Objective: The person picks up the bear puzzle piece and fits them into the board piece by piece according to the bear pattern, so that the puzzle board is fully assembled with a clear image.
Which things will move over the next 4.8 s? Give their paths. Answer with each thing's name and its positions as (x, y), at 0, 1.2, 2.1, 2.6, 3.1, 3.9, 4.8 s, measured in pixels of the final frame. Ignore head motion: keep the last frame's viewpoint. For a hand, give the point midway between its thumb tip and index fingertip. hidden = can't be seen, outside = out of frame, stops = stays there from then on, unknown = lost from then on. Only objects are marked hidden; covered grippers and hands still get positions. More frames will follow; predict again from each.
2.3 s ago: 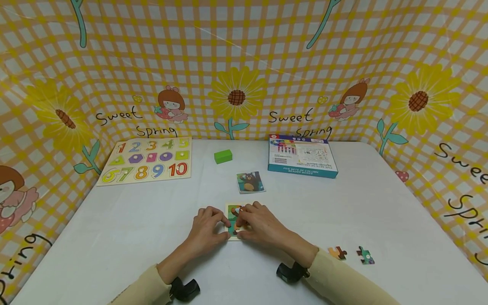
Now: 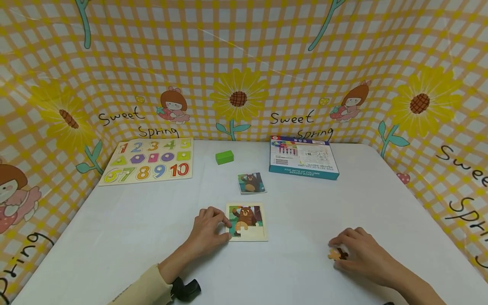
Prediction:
orange and brown bear puzzle piece: (338, 253) (327, 248) (251, 229) stops
right hand: (341, 252) (342, 247) (270, 228) (266, 228) stops

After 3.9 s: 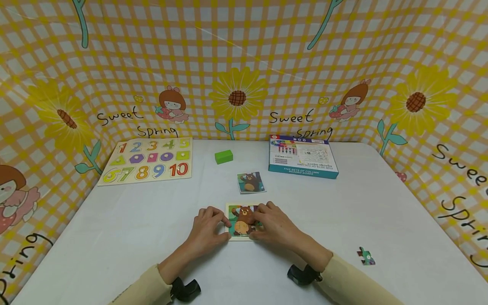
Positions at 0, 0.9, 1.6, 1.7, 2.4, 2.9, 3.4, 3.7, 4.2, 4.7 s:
right hand: (264, 228) (264, 229) (264, 229) (264, 229) (263, 229) (263, 229) (263, 229) (263, 230) (263, 230) (281, 229)

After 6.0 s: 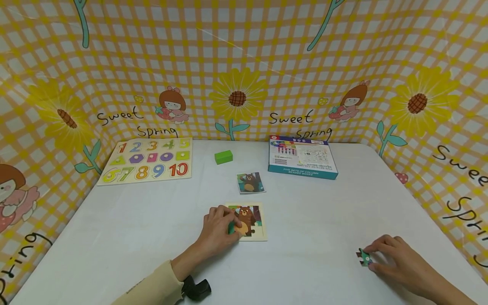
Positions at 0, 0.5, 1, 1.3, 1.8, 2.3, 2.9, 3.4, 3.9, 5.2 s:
green and brown corner puzzle piece: (365, 258) (328, 241) (270, 231) (262, 230) (259, 229) stops
left hand: (253, 230) (253, 230) (253, 230) (253, 230) (253, 229) (253, 229) (252, 229) (252, 229) (259, 229) (265, 230)
right hand: (376, 258) (340, 243) (285, 232) (278, 230) (274, 230) stops

